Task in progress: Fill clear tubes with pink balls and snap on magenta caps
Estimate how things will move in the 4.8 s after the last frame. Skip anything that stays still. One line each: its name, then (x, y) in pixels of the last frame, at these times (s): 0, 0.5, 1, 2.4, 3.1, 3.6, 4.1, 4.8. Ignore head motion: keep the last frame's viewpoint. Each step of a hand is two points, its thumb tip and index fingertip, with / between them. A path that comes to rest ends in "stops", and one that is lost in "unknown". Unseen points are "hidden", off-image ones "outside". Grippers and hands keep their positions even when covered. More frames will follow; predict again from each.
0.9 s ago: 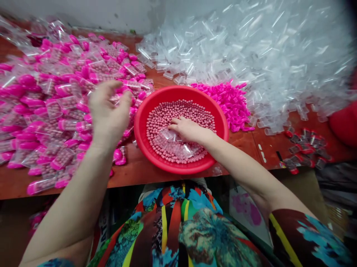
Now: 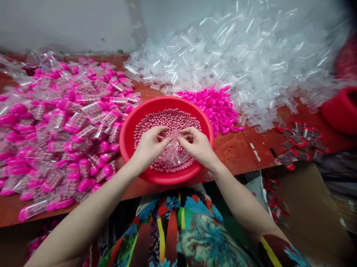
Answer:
clear tube: (173, 136) (181, 131) (187, 129) (164, 151) (161, 151) (163, 154) (162, 151) (161, 146)
magenta cap: hidden hidden (220, 126) (171, 135) (162, 140) (166, 146) (163, 141) (160, 135)
left hand: (175, 140)/(173, 133) (183, 132)/(186, 126) (188, 133)/(189, 134) (163, 145)/(170, 142) (164, 147)/(167, 146) (166, 146)/(170, 147) (179, 155)/(175, 161) (165, 135)/(168, 138)
right hand: (177, 139)/(178, 135) (184, 130)/(183, 128) (220, 126)/(219, 123) (178, 138)/(170, 138) (169, 141)/(163, 139) (173, 132)/(162, 139) (153, 138)/(149, 126) (159, 149)/(158, 129)

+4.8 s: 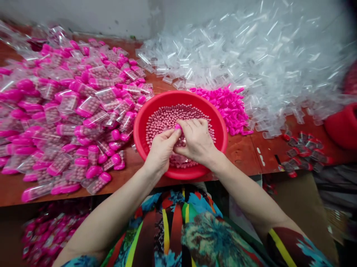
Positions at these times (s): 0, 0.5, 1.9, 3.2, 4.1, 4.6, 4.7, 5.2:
clear tube: (178, 139) (110, 90) hidden hidden hidden hidden hidden hidden
clear tube: hidden hidden (183, 120) (199, 146) (182, 149) (188, 147) (191, 149) (192, 145)
left hand: (186, 128)/(187, 131) (107, 71)/(103, 56) (187, 124)/(188, 119) (197, 138)/(205, 139) (185, 143)/(184, 150) (194, 137)/(192, 141) (197, 139)/(196, 141) (196, 135)/(196, 139)
right hand: (173, 142)/(174, 122) (163, 133)/(162, 117) (234, 127)/(229, 122) (232, 137)/(229, 132) (191, 158)/(186, 151) (241, 130)/(236, 127) (239, 134)/(236, 132) (232, 137)/(231, 138)

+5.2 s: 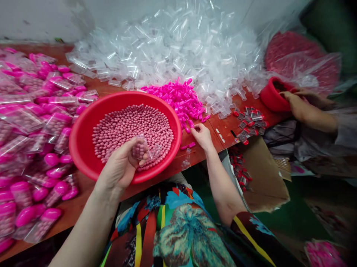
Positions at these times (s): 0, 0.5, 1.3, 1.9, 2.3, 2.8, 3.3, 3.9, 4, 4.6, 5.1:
clear tube: (139, 148) (140, 147) (141, 150) (139, 151) (136, 154) (135, 154) (134, 156) (140, 154) (137, 151) (134, 151) hidden
magenta cap: hidden hidden (148, 137) (141, 141) (137, 142) (133, 142) (137, 146) (144, 147) (138, 141) (132, 140) hidden
left hand: (141, 138)/(143, 142) (137, 139)/(144, 141) (142, 146)/(144, 139) (139, 145)/(142, 140) (139, 145)/(143, 141) (137, 145)/(142, 143) (139, 147)/(144, 147) (146, 148)/(150, 145) (139, 143)/(143, 140) (136, 140)/(141, 138) (76, 119)/(79, 111)
right hand: (191, 128)/(191, 129) (204, 132)/(199, 128) (152, 138)/(145, 134) (148, 146)/(137, 139) (143, 143)/(136, 142) (142, 143)/(135, 142) (154, 121)/(134, 129) (136, 117)/(126, 120) (138, 119)/(132, 115) (131, 151)/(130, 135) (144, 138)/(140, 136)

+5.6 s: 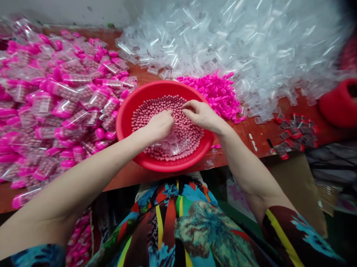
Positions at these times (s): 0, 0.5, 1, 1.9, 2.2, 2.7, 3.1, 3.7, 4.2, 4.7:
clear tube: (171, 120) (184, 126) (195, 121) (167, 142) (166, 142) (164, 141) (165, 138) (166, 139) (166, 138) (166, 142)
magenta cap: hidden hidden (230, 132) (165, 123) (166, 128) (165, 126) (172, 118) (163, 124) (165, 125) (163, 129)
left hand: (171, 124)/(170, 127) (180, 130)/(182, 131) (200, 129)/(196, 130) (170, 132)/(171, 140) (168, 134)/(169, 140) (168, 132)/(171, 137) (161, 127)/(168, 134) (169, 133)/(172, 135) (170, 134)/(174, 133) (173, 135)/(174, 133)
right hand: (183, 112)/(180, 112) (237, 128)/(232, 127) (227, 134)/(227, 132) (176, 131)/(170, 127) (179, 134)/(173, 131) (178, 132)/(170, 129) (184, 125)/(177, 122) (175, 130)/(168, 128) (178, 131)/(167, 126) (174, 139)/(163, 131)

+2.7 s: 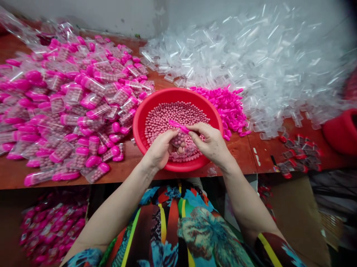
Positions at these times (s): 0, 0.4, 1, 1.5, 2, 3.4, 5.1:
magenta cap: (180, 126) (187, 120) (179, 124) (181, 125) (178, 128) (185, 129) hidden
left hand: (182, 132)/(184, 137) (175, 127)/(182, 134) (184, 132)/(185, 135) (185, 134)/(187, 133) (186, 135)/(186, 134) (187, 132)/(189, 134) (163, 111)/(162, 108)
right hand: (191, 133)/(185, 130) (197, 128)/(191, 124) (189, 130)/(183, 129) (191, 132)/(183, 126) (187, 139)/(178, 131) (179, 144)/(185, 124) (181, 143)/(182, 140)

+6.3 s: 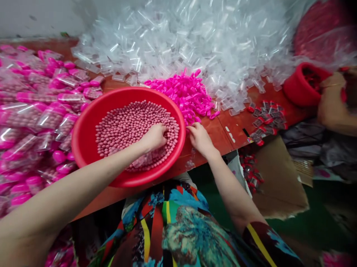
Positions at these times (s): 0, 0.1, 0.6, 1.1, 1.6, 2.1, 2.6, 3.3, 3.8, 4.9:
clear tube: (165, 135) (164, 136) (136, 147) (125, 160) (126, 156) (123, 156) (118, 159) (123, 161) (123, 168) (124, 156)
magenta cap: hidden hidden (156, 126) (129, 150) (133, 136) (120, 143) (118, 148) (127, 148) (129, 155) (121, 140)
left hand: (164, 140)/(167, 141) (168, 140)/(168, 140) (134, 145)/(145, 137) (106, 137)/(140, 151) (128, 150)/(133, 150) (124, 151)/(133, 150) (120, 150)/(129, 153) (127, 153)/(133, 157) (127, 158)/(135, 163) (123, 144)/(130, 146)
right hand: (191, 132)/(186, 129) (188, 133)/(184, 130) (159, 129)/(153, 122) (134, 152)/(126, 151) (138, 137)/(130, 135) (128, 143)/(118, 142) (126, 146)/(116, 147) (116, 130)/(116, 133) (116, 137)/(109, 155) (126, 141)/(120, 131)

